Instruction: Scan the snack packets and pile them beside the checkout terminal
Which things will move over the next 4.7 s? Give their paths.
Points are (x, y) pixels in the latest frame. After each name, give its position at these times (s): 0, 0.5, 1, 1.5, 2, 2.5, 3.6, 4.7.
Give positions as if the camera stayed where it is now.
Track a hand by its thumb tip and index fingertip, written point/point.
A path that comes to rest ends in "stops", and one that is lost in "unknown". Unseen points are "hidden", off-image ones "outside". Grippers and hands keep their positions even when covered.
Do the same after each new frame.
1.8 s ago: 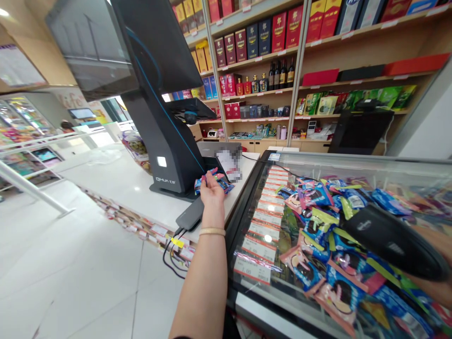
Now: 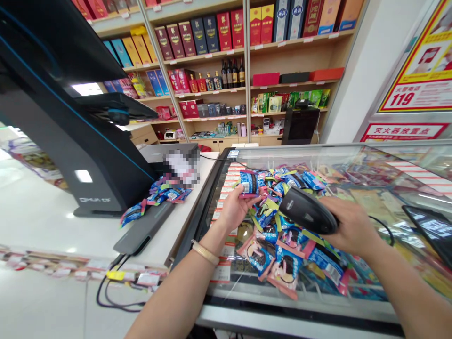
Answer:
black handheld barcode scanner: (307, 211) (301, 216) (301, 217) (315, 209) (321, 202) (321, 199) (316, 197) (306, 213)
blue and pink snack packet: (249, 184) (253, 190) (253, 190) (234, 177) (199, 189) (193, 195) stops
blue and pink snack packet: hidden hidden hidden hidden hidden (247, 196) (241, 186) (254, 189)
left hand: (247, 184)/(253, 185) (268, 200)/(261, 182) (267, 200)/(261, 181) (238, 181)/(235, 172) (197, 191)/(197, 186) (228, 190)/(224, 176) (241, 189)/(241, 184) (261, 202)/(259, 189)
right hand: (311, 222)/(307, 208) (310, 226)/(302, 214) (310, 227)/(301, 216) (319, 219)/(315, 207) (323, 212)/(324, 201) (324, 209)/(323, 196) (320, 208)/(318, 197) (310, 223)/(308, 215)

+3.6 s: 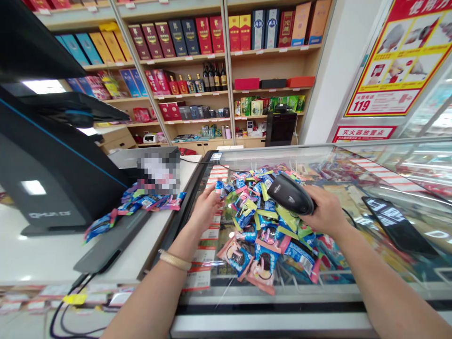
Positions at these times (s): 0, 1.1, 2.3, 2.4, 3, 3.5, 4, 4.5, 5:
black handheld barcode scanner: (290, 195) (280, 211) (295, 199) (296, 197) (296, 194) (292, 201) (284, 208) (285, 207) (292, 205)
blue and pink snack packet: (221, 189) (232, 192) hidden hidden (171, 201) (171, 201) (171, 201) (171, 201) hidden
blue and green snack packet: hidden hidden (246, 218) (246, 218) (246, 213) (236, 194) (238, 195) (238, 195) (169, 182)
left hand: (221, 193)/(222, 187) (240, 204)/(239, 191) (176, 192)/(168, 180) (193, 188)/(186, 176) (246, 226)/(247, 199) (231, 193)/(233, 194) (236, 197)/(238, 192) (236, 197)/(238, 192) (168, 185)/(166, 175)
right hand: (293, 205)/(292, 196) (284, 220)/(282, 213) (298, 209)/(297, 198) (300, 207)/(299, 195) (300, 204)/(296, 193) (299, 211)/(292, 201) (290, 216)/(284, 208) (289, 217)/(285, 208) (297, 214)/(291, 203)

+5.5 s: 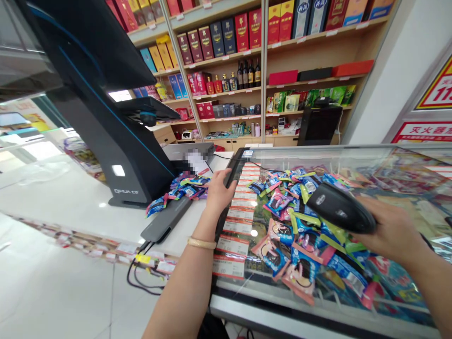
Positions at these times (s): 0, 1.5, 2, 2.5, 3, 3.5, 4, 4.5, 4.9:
black handheld barcode scanner: (340, 208) (344, 202) (331, 215) (326, 219) (331, 215) (340, 207) (337, 206) (332, 207) (328, 215)
blue and pink snack packet: (272, 255) (266, 189) (271, 192) (274, 193) (263, 182) (221, 185) stops
left hand: (234, 181)/(233, 171) (263, 186)/(269, 193) (268, 190)/(274, 196) (274, 194)/(274, 191) (266, 189)/(261, 177) (221, 189)/(217, 184) (253, 196)/(258, 179) (257, 197)/(256, 183) (259, 197)/(260, 182)
right hand: (346, 220)/(339, 205) (349, 213)/(343, 201) (337, 224)/(331, 212) (331, 231)/(325, 219) (336, 225)/(330, 212) (348, 218)/(340, 205) (344, 217)/(339, 206) (337, 220)/(333, 208) (336, 225)/(329, 212)

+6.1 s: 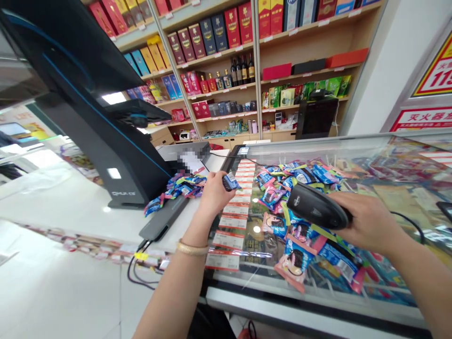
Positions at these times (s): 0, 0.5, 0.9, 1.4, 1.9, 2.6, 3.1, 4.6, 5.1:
black handheld barcode scanner: (318, 206) (320, 205) (326, 197) (323, 194) (323, 196) (316, 208) (315, 208) (322, 202) (323, 199)
blue and green snack packet: (230, 182) (196, 199) (195, 203) (195, 203) (195, 203) (195, 203) (195, 203) hidden hidden
blue and pink snack packet: hidden hidden (264, 176) (263, 175) (255, 178) (259, 191) (260, 192) (177, 180) hidden
left hand: (232, 191)/(228, 178) (204, 204)/(193, 199) (230, 187)/(227, 174) (269, 182)/(261, 170) (258, 187)/(254, 171) (257, 201)/(256, 170) (260, 202)/(258, 173) (198, 183)/(184, 171) (269, 202)/(265, 184)
right hand: (322, 216)/(316, 205) (327, 215)/(316, 205) (335, 208)/(326, 196) (329, 207)/(324, 195) (331, 208)/(324, 195) (320, 219)/(317, 206) (318, 220)/(315, 209) (328, 213)/(322, 202) (328, 211)/(322, 200)

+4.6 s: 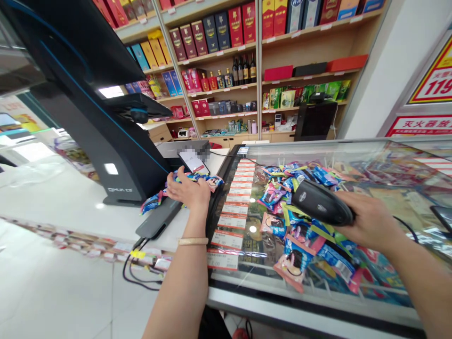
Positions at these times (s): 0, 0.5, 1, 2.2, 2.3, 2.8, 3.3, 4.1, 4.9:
black handheld barcode scanner: (321, 203) (322, 200) (321, 201) (319, 205) (321, 205) (323, 205) (328, 196) (323, 203) (313, 212)
blue and pink snack packet: (272, 196) (271, 193) (261, 183) (264, 187) (260, 187) (222, 186) (218, 196) stops
blue and pink snack packet: (273, 226) (273, 226) (273, 226) (273, 226) (273, 226) (273, 226) (273, 226) (256, 186) (262, 187)
left hand: (198, 181)/(184, 169) (269, 202)/(265, 184) (261, 191)/(258, 184) (262, 187)/(267, 185) (258, 182)/(265, 184) (221, 193)/(220, 182) (265, 216)/(266, 193) (249, 181)/(261, 182) (258, 180)/(265, 181)
right hand: (327, 214)/(321, 203) (328, 212)/(321, 202) (327, 214)/(319, 201) (325, 216)/(320, 208) (326, 215)/(320, 206) (327, 215)/(324, 205) (336, 209)/(328, 196) (329, 214)/(322, 202) (318, 223)/(313, 212)

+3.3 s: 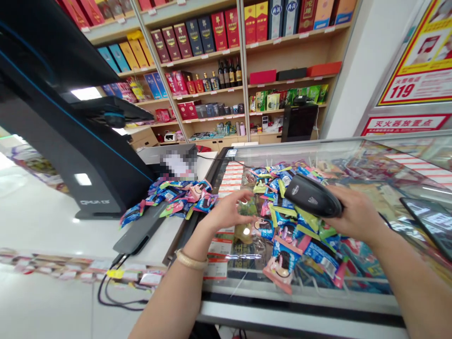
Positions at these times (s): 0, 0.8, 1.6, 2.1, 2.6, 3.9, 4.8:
black handheld barcode scanner: (312, 196) (307, 203) (298, 212) (305, 208) (315, 193) (309, 207) (303, 217)
blue and pink snack packet: (263, 228) (244, 189) (249, 190) (209, 176) (200, 182) (200, 190) (200, 190)
blue and pink snack packet: (282, 266) (282, 266) (282, 266) (282, 266) (282, 266) (243, 200) (244, 201)
left hand: (253, 219)/(254, 196) (237, 185)/(249, 185) (244, 184)/(252, 184) (208, 181)/(207, 168) (208, 189)/(202, 174) (242, 187)/(250, 184) (244, 187)/(250, 185)
right hand: (320, 208)/(311, 196) (313, 213)/(306, 202) (304, 223)/(299, 212) (309, 218)/(304, 209) (322, 205)/(319, 197) (313, 219)/(308, 208) (310, 225)/(303, 217)

